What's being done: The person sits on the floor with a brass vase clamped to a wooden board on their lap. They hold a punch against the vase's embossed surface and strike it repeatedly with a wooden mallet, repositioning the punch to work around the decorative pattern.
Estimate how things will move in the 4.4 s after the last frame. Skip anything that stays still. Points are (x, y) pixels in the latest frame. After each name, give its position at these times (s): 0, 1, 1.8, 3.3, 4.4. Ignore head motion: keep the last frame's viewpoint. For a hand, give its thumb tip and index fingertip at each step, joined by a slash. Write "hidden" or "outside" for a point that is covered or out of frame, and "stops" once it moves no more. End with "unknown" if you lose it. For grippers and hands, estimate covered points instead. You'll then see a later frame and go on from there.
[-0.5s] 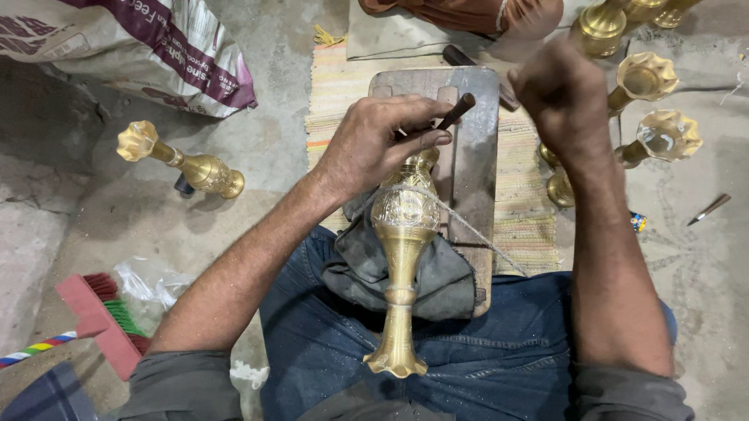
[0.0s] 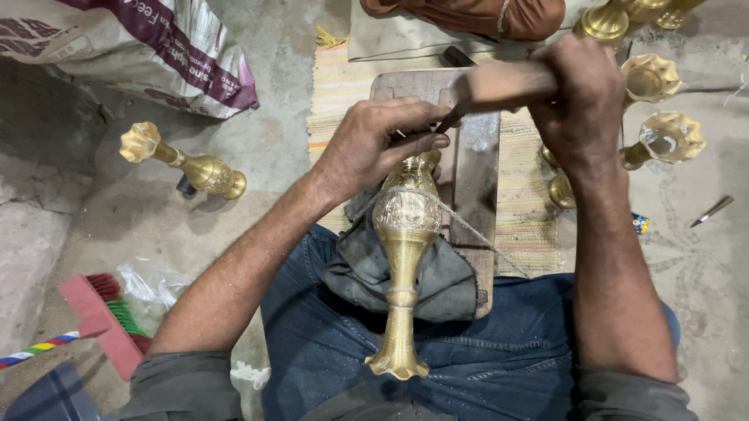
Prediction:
wooden mallet: (515, 85) (493, 87) (470, 88) (477, 62) (513, 77)
dark metal punch: (451, 118) (432, 120) (411, 116) (443, 114) (447, 116)
left hand: (439, 148)/(447, 114) (426, 143)/(431, 115) (411, 144)/(420, 115) (433, 142)/(441, 114) (435, 147)/(442, 120)
right hand: (522, 79)/(542, 65) (509, 89)/(535, 75) (508, 97)/(525, 80) (480, 108)/(491, 82) (516, 72)/(537, 59)

